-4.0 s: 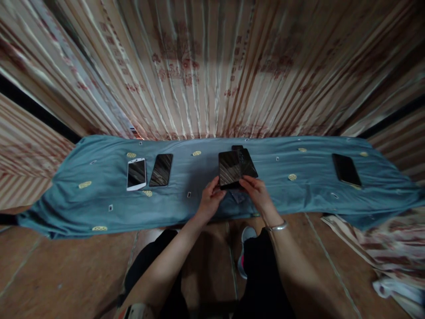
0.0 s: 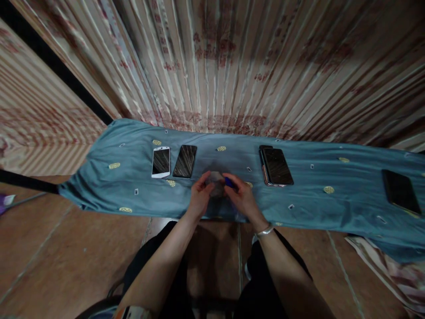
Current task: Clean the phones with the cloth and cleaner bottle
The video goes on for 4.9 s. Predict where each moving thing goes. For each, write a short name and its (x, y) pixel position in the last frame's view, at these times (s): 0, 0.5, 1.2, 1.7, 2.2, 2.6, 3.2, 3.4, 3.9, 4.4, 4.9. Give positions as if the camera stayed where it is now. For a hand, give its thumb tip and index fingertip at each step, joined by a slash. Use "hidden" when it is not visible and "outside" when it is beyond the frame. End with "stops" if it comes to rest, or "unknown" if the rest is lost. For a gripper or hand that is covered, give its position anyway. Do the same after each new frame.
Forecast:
small grey cleaning cloth: (216, 183) (210, 187) (209, 188) (211, 187) (216, 189) (221, 190) (226, 191) (227, 190) (256, 165) (225, 176) (225, 175)
clear cleaner bottle with blue cap: (232, 186) (216, 192) (220, 190) (223, 189) (249, 189) stops
smartphone with pale lavender back: (185, 160) (185, 160) (185, 160) (185, 160) (185, 160) (185, 160) (188, 159) (196, 161) (225, 182) (224, 188) (223, 189)
left hand: (214, 185)/(211, 172) (211, 191)/(212, 176) (208, 192)/(209, 176) (208, 192)/(208, 176) (209, 189)/(211, 172) (201, 174)/(196, 160) (193, 170)/(184, 153) (200, 171)/(191, 155) (218, 187)/(223, 176) (220, 192)/(222, 189) (219, 193)/(217, 196)
right hand: (225, 187)/(220, 175) (217, 190)/(210, 179) (214, 192)/(206, 183) (222, 187)/(216, 176) (226, 182)/(220, 182) (225, 185)/(224, 185) (232, 186)/(227, 187) (234, 184)/(229, 185) (255, 168)/(249, 163) (227, 192)/(216, 174) (212, 198)/(218, 172)

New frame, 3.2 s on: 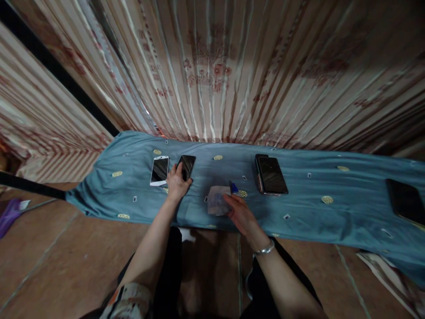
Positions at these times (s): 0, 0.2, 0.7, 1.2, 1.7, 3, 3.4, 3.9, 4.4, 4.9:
small grey cleaning cloth: (218, 200) (220, 199) (249, 175) (218, 185) (218, 184) (220, 183) (211, 189) (217, 179) (222, 180) (212, 189)
smartphone with pale lavender back: (186, 168) (193, 170) (218, 191) (216, 197) (215, 198) (205, 193) (207, 193) (209, 200) (207, 197) (209, 194)
left hand: (190, 179)/(182, 162) (196, 180)/(188, 164) (211, 196)/(218, 185) (213, 202)/(215, 198) (210, 202)/(210, 205) (198, 193)/(200, 195) (198, 194)/(200, 197) (206, 198)/(208, 201) (204, 195)/(204, 199) (204, 193)/(207, 193)
right hand: (223, 195)/(220, 196) (225, 194)/(222, 194) (248, 178)/(242, 172) (220, 201)/(209, 183) (205, 207)/(211, 182) (204, 203)/(216, 177) (196, 211)/(205, 184) (209, 196)/(219, 172) (209, 197)/(220, 174) (202, 205)/(211, 180)

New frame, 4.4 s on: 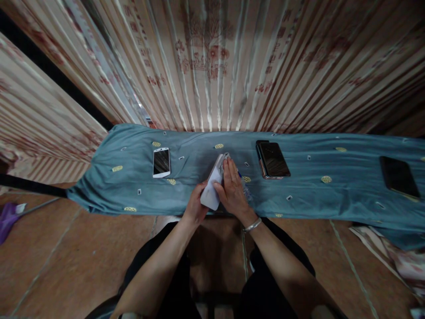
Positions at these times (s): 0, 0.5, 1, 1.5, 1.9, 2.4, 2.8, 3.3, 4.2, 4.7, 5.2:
small grey cleaning cloth: (226, 166) (217, 175) (213, 176) (210, 176) (207, 183) (201, 197) (207, 198) (219, 191) (231, 181) (237, 171) (228, 165)
smartphone with pale lavender back: (213, 183) (215, 181) (215, 179) (211, 180) (208, 180) (207, 183) (204, 178) (199, 173) (216, 180) (221, 185) (220, 190)
left hand: (209, 182)/(210, 185) (209, 180)/(212, 180) (209, 180)/(214, 179) (211, 184)/(210, 176) (204, 178)/(205, 175) (199, 175)/(205, 176) (192, 172)/(205, 169) (188, 169)/(198, 163) (208, 178)/(209, 173) (211, 180)/(216, 176) (210, 183)/(215, 179)
right hand: (214, 183)/(224, 161) (208, 192)/(215, 166) (206, 193)/(212, 167) (207, 198)/(207, 175) (210, 198)/(204, 181) (208, 209)/(196, 196) (213, 210)/(198, 200) (225, 196)/(216, 190) (230, 180)/(224, 184) (236, 173)/(230, 166) (228, 177)/(223, 164)

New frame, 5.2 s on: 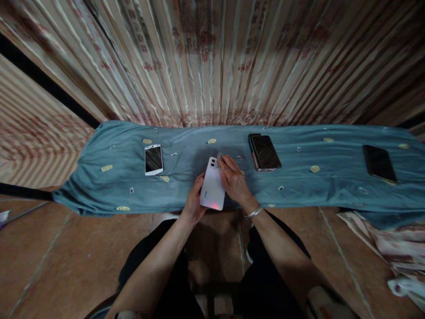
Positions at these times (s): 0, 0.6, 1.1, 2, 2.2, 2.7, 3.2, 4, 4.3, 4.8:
small grey cleaning cloth: (220, 159) (218, 177) (213, 178) (208, 188) (204, 193) (213, 187) (230, 168) (226, 171) (223, 173) (217, 184)
smartphone with pale lavender back: (213, 184) (210, 180) (217, 182) (211, 178) (207, 178) (208, 177) (220, 188) (222, 196) (219, 195) (218, 190)
left hand: (203, 178)/(208, 174) (199, 176)/(205, 171) (205, 177)/(211, 172) (194, 175)/(203, 172) (189, 171)/(199, 171) (193, 171)/(201, 169) (210, 181)/(216, 175) (215, 186)/(220, 179) (212, 184)/(218, 178) (204, 179)/(216, 177)
right hand: (221, 171)/(216, 159) (210, 193)/(205, 176) (208, 195)/(205, 176) (200, 219)/(199, 189) (200, 225)/(195, 195) (209, 209)/(207, 183) (226, 183)/(226, 162) (225, 184)/(223, 162) (219, 191)/(217, 168) (210, 203)/(209, 177)

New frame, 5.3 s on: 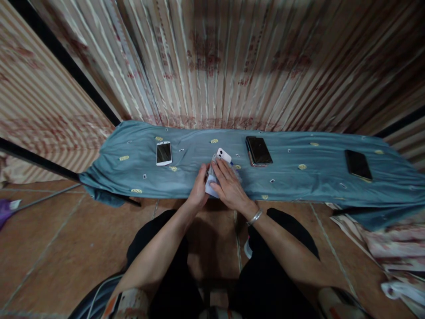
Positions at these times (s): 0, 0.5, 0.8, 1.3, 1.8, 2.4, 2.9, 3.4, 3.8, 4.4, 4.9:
small grey cleaning cloth: (215, 167) (206, 175) (203, 177) (200, 177) (200, 181) (206, 178) (212, 173) (221, 163) (224, 158) (221, 156) (225, 155)
smartphone with pale lavender back: (218, 173) (210, 165) (205, 162) (198, 164) (199, 168) (197, 163) (204, 164) (212, 169) (217, 177) (218, 180) (215, 174)
left hand: (206, 163)/(217, 162) (194, 158)/(206, 159) (188, 156)/(202, 156) (180, 155)/(197, 155) (180, 156)/(199, 159) (182, 157)/(198, 154) (192, 160)/(201, 154) (203, 164)/(209, 158) (212, 170)/(215, 166) (216, 173)/(218, 167) (212, 170)/(214, 162)
right hand: (211, 184)/(211, 162) (199, 200)/(197, 177) (196, 204)/(194, 181) (198, 202)/(194, 181) (202, 201)/(193, 184) (205, 198)/(209, 172) (209, 190)/(215, 166) (217, 175)/(222, 155) (220, 168)/(222, 154) (223, 162)/(219, 152) (223, 163)/(221, 153)

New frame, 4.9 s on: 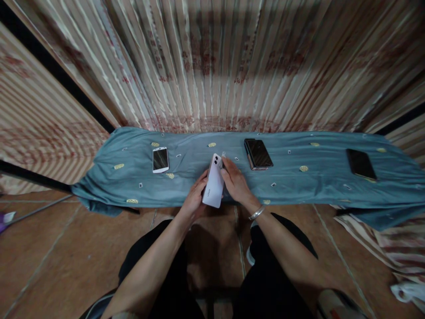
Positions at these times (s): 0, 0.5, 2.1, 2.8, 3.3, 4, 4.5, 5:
small grey cleaning cloth: (223, 160) (221, 160) (215, 169) (217, 162) (221, 162) (219, 164) (216, 163) (214, 164)
smartphone with pale lavender back: (214, 182) (214, 183) hidden (214, 183) (215, 184) (209, 179) (208, 174) (207, 173)
right hand: (222, 170)/(219, 158) (219, 172)/(218, 156) (212, 183)/(211, 165) (215, 177)/(214, 158) (217, 172)/(220, 154) (221, 167)/(219, 155) (218, 167)/(218, 158) (211, 173)/(214, 158)

